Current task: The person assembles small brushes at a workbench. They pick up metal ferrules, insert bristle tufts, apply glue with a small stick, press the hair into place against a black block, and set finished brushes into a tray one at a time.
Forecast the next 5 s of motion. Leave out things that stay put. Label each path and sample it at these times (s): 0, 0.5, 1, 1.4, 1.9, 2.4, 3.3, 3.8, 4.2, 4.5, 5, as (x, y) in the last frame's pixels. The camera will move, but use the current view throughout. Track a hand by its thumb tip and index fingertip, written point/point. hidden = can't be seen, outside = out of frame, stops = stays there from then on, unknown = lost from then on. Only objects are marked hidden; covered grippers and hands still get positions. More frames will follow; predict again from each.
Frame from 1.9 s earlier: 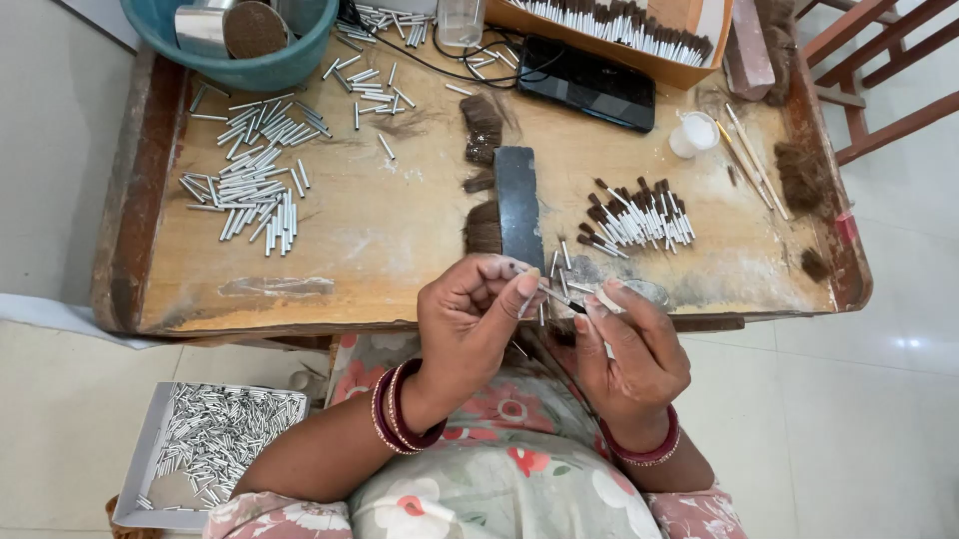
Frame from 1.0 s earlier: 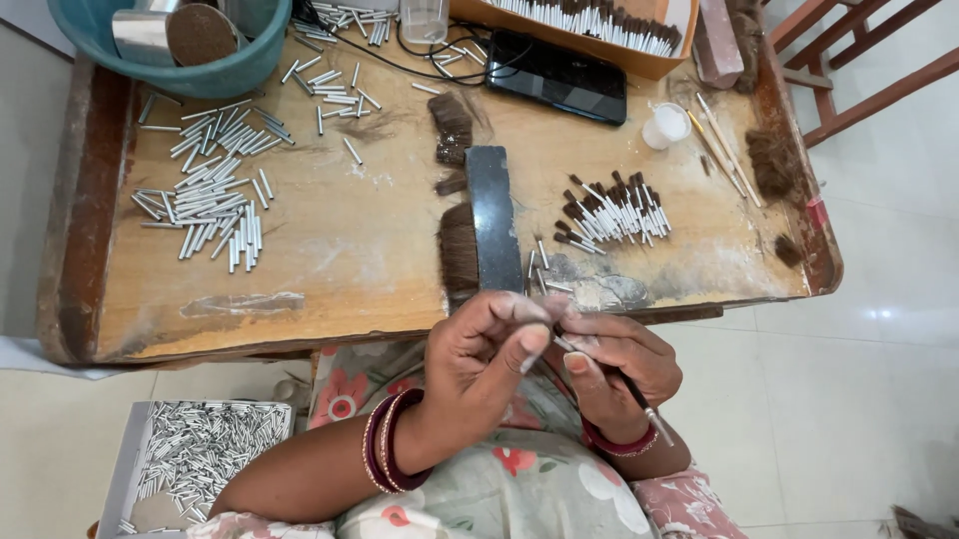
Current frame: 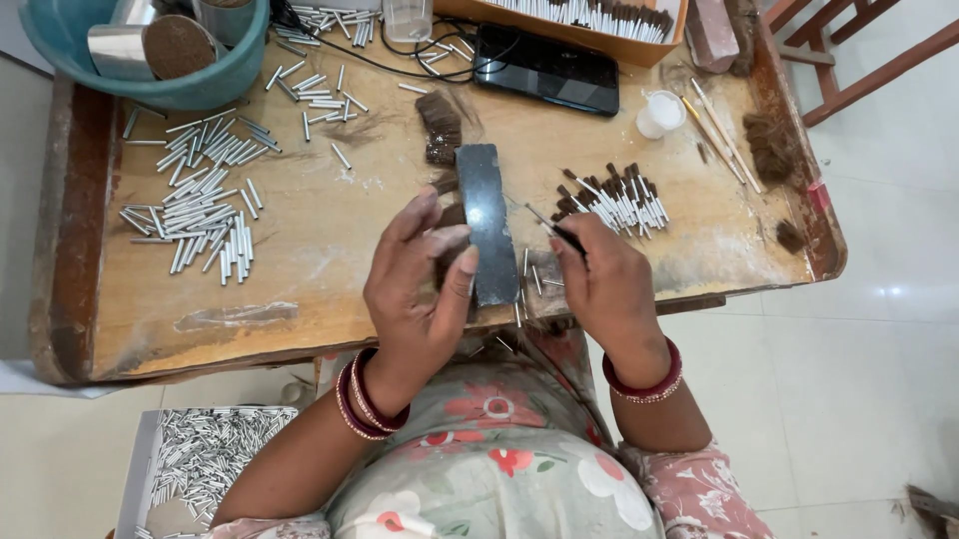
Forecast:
black-handled poking tool: (569, 240) (560, 311) (549, 310) (576, 356) (614, 384) (613, 365) (599, 325) (543, 305) (599, 375) (622, 384) (596, 390)
metal ferrule with bristles: hidden (476, 272) (488, 292) (497, 314) (530, 348) (538, 316) (515, 251) stops
metal ferrule with bristles: hidden hidden hidden hidden hidden hidden (521, 292) (491, 282) (527, 337) (536, 343) (534, 314)
left hand: (469, 251)/(460, 230) (481, 272)/(488, 267) (492, 289)/(494, 293) (509, 320)/(511, 323) (513, 328)/(521, 333) (540, 333)/(549, 312) (521, 308)/(518, 289) (494, 287)/(494, 290) (520, 335)/(509, 324) (518, 331)/(521, 332) (538, 341)/(533, 337)
right hand: (554, 243)/(559, 234) (569, 306)/(559, 281) (557, 313)/(564, 303) (538, 338)/(555, 314) (553, 362)/(563, 346) (556, 338)/(559, 325) (560, 326)/(575, 283) (549, 307)/(557, 296) (544, 351)/(554, 321) (557, 354)/(563, 343) (546, 359)/(554, 352)

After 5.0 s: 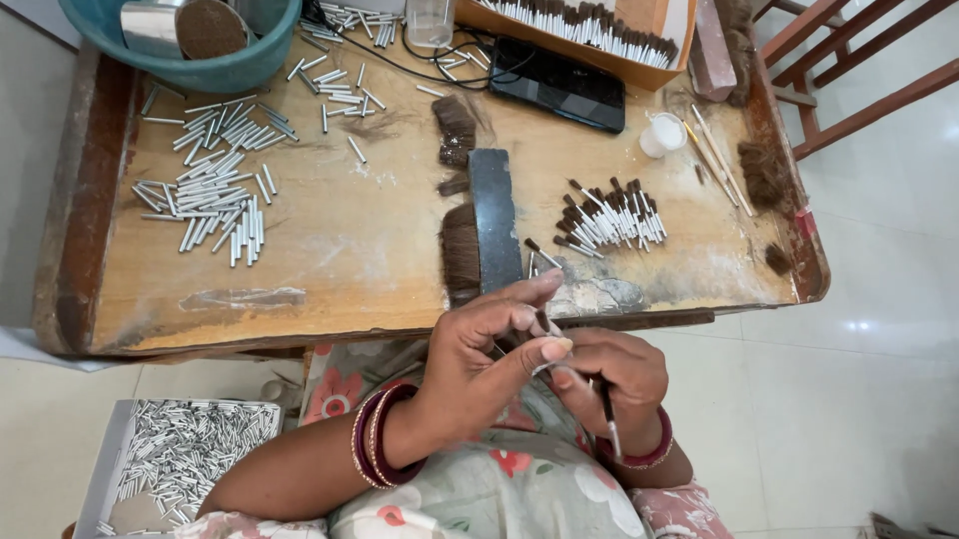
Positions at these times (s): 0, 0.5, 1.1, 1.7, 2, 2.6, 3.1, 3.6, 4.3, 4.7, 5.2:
black-handled poking tool: (605, 401) (562, 297) (573, 332) (554, 323) (551, 323) (548, 325) (616, 382) (609, 399) (654, 255) (569, 263) (603, 211)
metal ferrule with bristles: hidden hidden (543, 315) (507, 295) (502, 295) (501, 298) (550, 344) (545, 333) hidden hidden hidden
left hand: (554, 348)/(548, 345) (459, 258)/(446, 238) (536, 340)/(540, 320) (503, 295)/(507, 297) (498, 294)/(504, 297) (508, 304)/(502, 324) (545, 349)/(541, 341) (549, 352)/(554, 339) (412, 256)/(396, 229) (422, 259)/(414, 244) (430, 263)/(424, 246)
right hand: (557, 369)/(565, 362) (549, 295)/(554, 283) (550, 350)/(571, 318) (560, 324)/(569, 317) (559, 327)/(567, 321) (554, 329)/(563, 323) (562, 359)/(570, 342) (560, 361)/(570, 349) (638, 247)/(645, 240) (556, 271)/(569, 262) (595, 224)/(608, 213)

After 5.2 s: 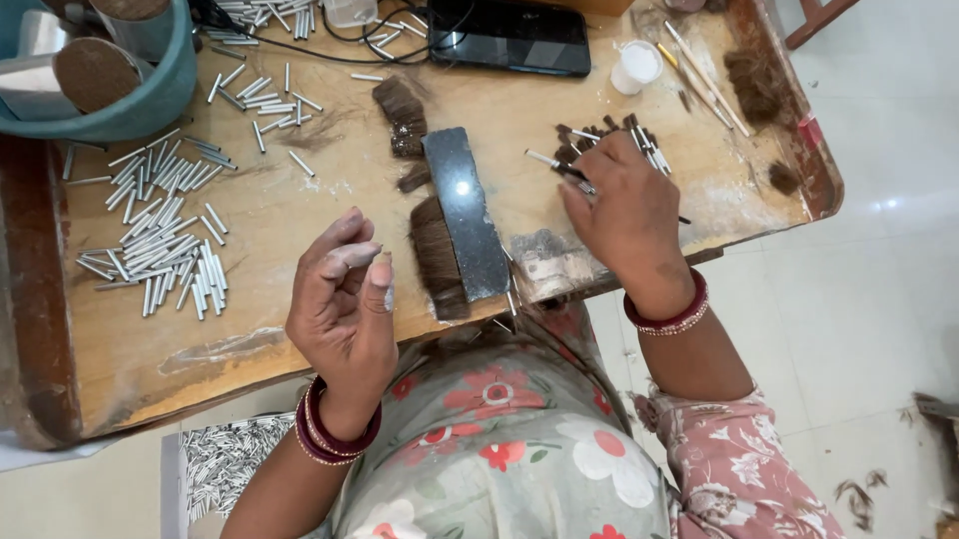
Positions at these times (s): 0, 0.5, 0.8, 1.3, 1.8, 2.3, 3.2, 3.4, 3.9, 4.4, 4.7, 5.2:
black-handled poking tool: (571, 172) (569, 254) (587, 219) (550, 268) (533, 305) (561, 331) (584, 389) (586, 317) (576, 204) (602, 335) (579, 383) (573, 382)
metal ferrule with bristles: hidden (507, 237) (507, 237) (509, 255) (465, 285) (447, 285) (508, 320) (537, 290) hidden hidden hidden hidden
metal ferrule with bristles: hidden hidden hidden hidden hidden hidden hidden hidden hidden (536, 302) (520, 311) (507, 314)
left hand: (381, 267)/(372, 250) (376, 264)/(368, 250) (379, 265)/(370, 250) (458, 284)/(461, 276) (450, 281)/(455, 274) (461, 300)/(463, 300) (520, 341)/(520, 334) (515, 315)/(505, 288) (414, 259)/(405, 241) (521, 322)/(522, 302) (516, 317)/(527, 312) (502, 314)/(514, 315)
right hand: (564, 188)/(577, 173) (546, 267)/(559, 256) (559, 233)/(574, 216) (514, 262)/(543, 228) (539, 306)/(546, 295) (525, 317)/(541, 294) (530, 365)/(535, 353) (552, 300)/(554, 289) (577, 212)/(583, 197) (536, 332)/(552, 311) (527, 329)/(538, 332) (531, 323)/(529, 325)

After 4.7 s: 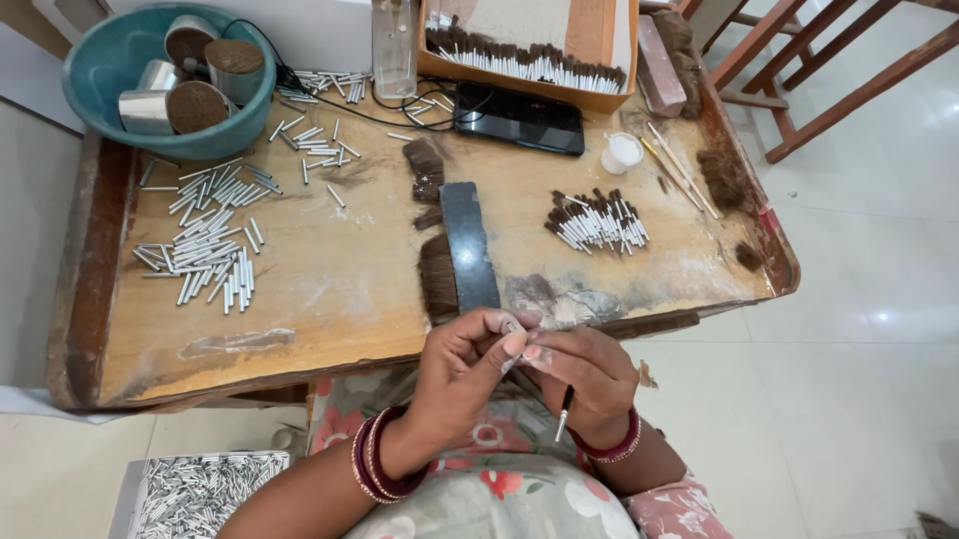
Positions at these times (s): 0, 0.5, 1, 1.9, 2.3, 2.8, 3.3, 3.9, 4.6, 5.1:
black-handled poking tool: (568, 400) (563, 399) (542, 344) (521, 346) (514, 345) (555, 381) (549, 378) (514, 344) (553, 383) (581, 407)
metal ferrule with bristles: (518, 335) (507, 337) (461, 311) (465, 326) (466, 328) (480, 332) (496, 333) (465, 323) (496, 356) (505, 375)
left hand: (514, 341)/(524, 339) (503, 337)/(513, 340) (460, 321)/(459, 321) (461, 330)/(464, 325) (465, 329)/(474, 336) (479, 341)/(490, 338) (490, 343)/(500, 334) (456, 327)/(459, 323) (488, 362)/(488, 348) (476, 359)/(485, 362)
right hand: (523, 351)/(533, 351) (527, 346)/(526, 344) (532, 354)/(538, 322) (529, 348)/(533, 339) (522, 348)/(526, 341) (516, 360)/(523, 342) (504, 355)/(515, 345) (518, 348)/(523, 340) (510, 371)/(519, 350) (520, 389)/(531, 374)

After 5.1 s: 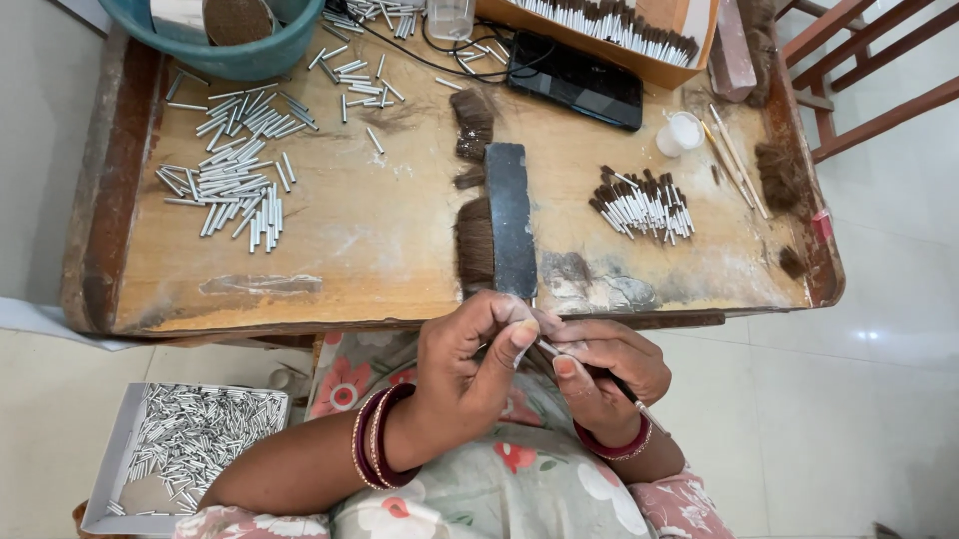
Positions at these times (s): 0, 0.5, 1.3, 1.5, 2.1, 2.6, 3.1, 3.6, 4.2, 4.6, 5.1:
black-handled poking tool: (622, 388) (611, 393) (603, 315) (622, 370) (602, 366) (562, 314) (587, 339) (628, 388) (614, 336) (578, 384) (529, 345)
metal ferrule with bristles: (545, 346) (546, 324) (595, 211) (595, 211) (595, 211) (595, 211) (595, 211) (595, 211) (595, 211) hidden hidden
metal ferrule with bristles: hidden hidden (584, 296) (562, 316) (543, 299) (512, 287) (515, 300) (553, 341) hidden hidden hidden
left hand: (526, 325)/(531, 330) (553, 345)/(548, 339) (496, 271)/(498, 256) (553, 324)/(558, 313) (537, 308)/(544, 307) (506, 290)/(508, 283) (523, 309)/(523, 306) (530, 324)/(534, 327) (531, 304)/(531, 273) (409, 235)/(392, 221) (458, 358)/(465, 346)
right hand: (559, 362)/(569, 348) (561, 371)/(563, 355) (581, 304)/(593, 296) (560, 326)/(583, 321) (554, 323)/(572, 304) (568, 318)/(575, 310) (559, 340)/(575, 309) (567, 356)/(577, 345) (577, 305)/(586, 298) (560, 383)/(546, 364) (520, 351)/(511, 329)

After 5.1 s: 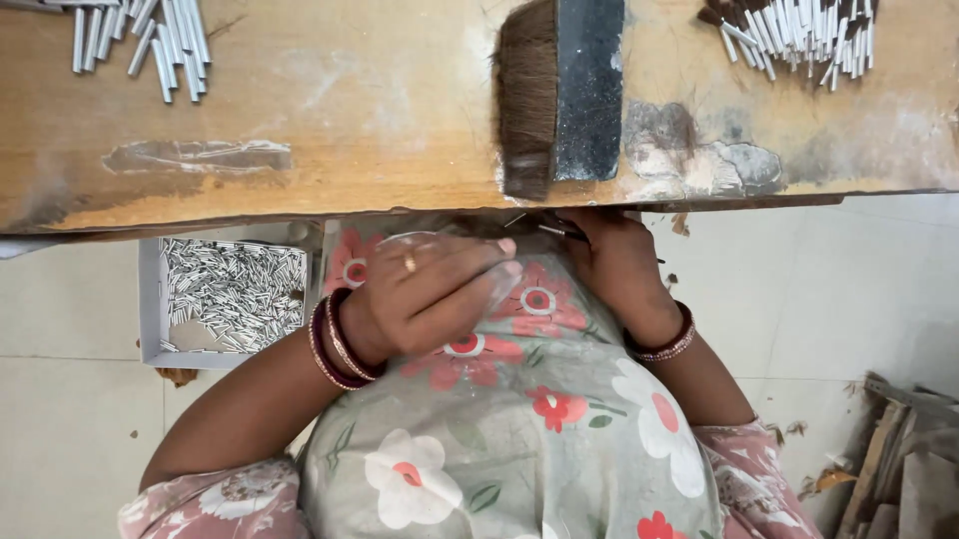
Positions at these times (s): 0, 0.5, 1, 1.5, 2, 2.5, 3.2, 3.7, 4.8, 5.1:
black-handled poking tool: (574, 234) (565, 225) (781, 131) (799, 212) (537, 211) (794, 230) (740, 238) (769, 234) (765, 316) (768, 326)
metal ferrule with bristles: hidden hidden hidden hidden hidden hidden (704, 189) (639, 157) (680, 252) (671, 257)
metal ferrule with bristles: hidden hidden hidden (759, 64) (709, 90) stops
left hand: (494, 274)/(505, 263) (487, 205)/(492, 191) (588, 272)/(607, 252) (716, 98)/(795, 3) (469, 275)/(473, 248) (502, 321)/(515, 283) (689, 220)/(686, 180) (635, 167)/(640, 162) (668, 248)/(676, 231) (649, 232)/(652, 234)
right hand: (561, 241)/(553, 212) (554, 231)/(551, 202) (736, 113)/(752, 73) (769, 204)/(791, 191) (531, 227)/(529, 202) (741, 224)/(745, 204) (707, 201)/(732, 183) (740, 235)/(783, 166) (688, 262)/(694, 243) (682, 276)/(693, 262)

